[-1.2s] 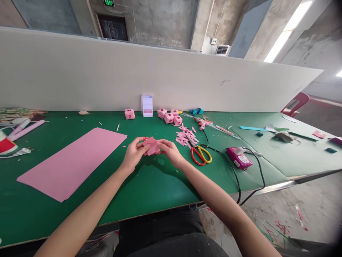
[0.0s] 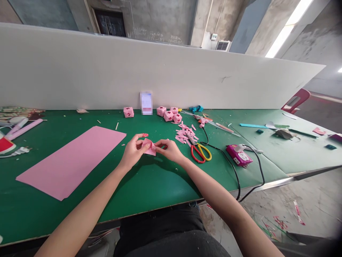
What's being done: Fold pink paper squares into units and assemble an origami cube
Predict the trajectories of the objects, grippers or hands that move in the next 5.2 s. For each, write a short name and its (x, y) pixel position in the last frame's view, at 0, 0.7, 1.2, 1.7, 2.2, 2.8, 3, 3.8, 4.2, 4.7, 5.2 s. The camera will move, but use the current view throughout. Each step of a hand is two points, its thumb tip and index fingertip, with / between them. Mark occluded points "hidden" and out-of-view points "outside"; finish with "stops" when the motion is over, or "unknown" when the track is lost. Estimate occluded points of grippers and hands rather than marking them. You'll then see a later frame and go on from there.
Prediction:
right hand: (152, 147)/(153, 148) (155, 144)/(155, 144) (154, 145)/(155, 146) (153, 144)/(154, 145) (156, 142)/(156, 146) (154, 143)/(155, 145) (153, 144)/(153, 146) (152, 144)/(153, 146) (154, 143)/(156, 147) stops

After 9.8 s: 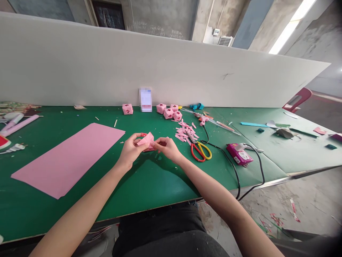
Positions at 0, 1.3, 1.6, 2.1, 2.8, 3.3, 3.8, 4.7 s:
right hand: (149, 145)/(153, 147) (149, 145)/(151, 148) (149, 146)/(151, 148) (150, 142)/(153, 146) (148, 145)/(151, 149) (155, 138)/(154, 141) (150, 145)/(151, 147) (152, 142)/(153, 143)

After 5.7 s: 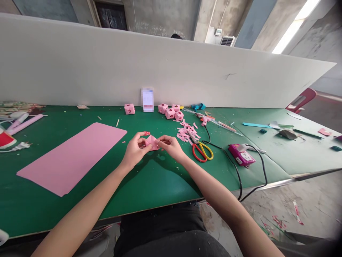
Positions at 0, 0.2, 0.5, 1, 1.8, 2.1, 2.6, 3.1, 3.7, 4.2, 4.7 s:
left hand: (153, 144)/(149, 134) (153, 144)/(147, 134) (151, 141)/(145, 133) (150, 139)/(144, 132) (153, 142)/(148, 134) (154, 143)/(149, 135) (155, 144)/(151, 137) (156, 145)/(153, 140) (154, 145)/(153, 140) (155, 144)/(151, 137) (154, 143)/(150, 136)
right hand: (154, 142)/(156, 145) (151, 145)/(155, 149) (152, 143)/(154, 150) (153, 140)/(152, 149) (161, 133)/(156, 138) (160, 135)/(158, 138) (158, 138)/(155, 140) (155, 144)/(153, 144) (156, 147)/(157, 147) (155, 145)/(157, 146) (155, 144)/(156, 144)

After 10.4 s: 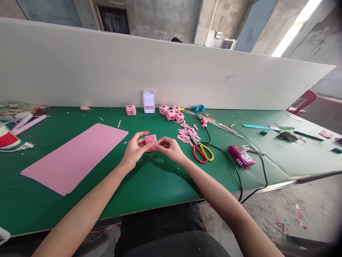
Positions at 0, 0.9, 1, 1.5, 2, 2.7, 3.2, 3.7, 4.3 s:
small folded pink paper: (151, 143) (151, 143) (151, 143) (152, 144) (153, 148) (154, 150) (154, 151) (155, 152) (157, 149)
left hand: (155, 143)/(149, 134) (154, 141)/(148, 132) (153, 139)/(147, 132) (154, 141)/(148, 134) (156, 143)/(151, 136) (157, 144)/(153, 139) (157, 145)/(154, 140) (158, 146)/(158, 140) (156, 144)/(157, 140)
right hand: (154, 145)/(156, 146) (156, 144)/(157, 147) (156, 144)/(157, 147) (154, 144)/(159, 147) (154, 144)/(158, 149) (156, 144)/(159, 149) (156, 146)/(159, 151) (156, 147)/(161, 151) (159, 144)/(163, 149)

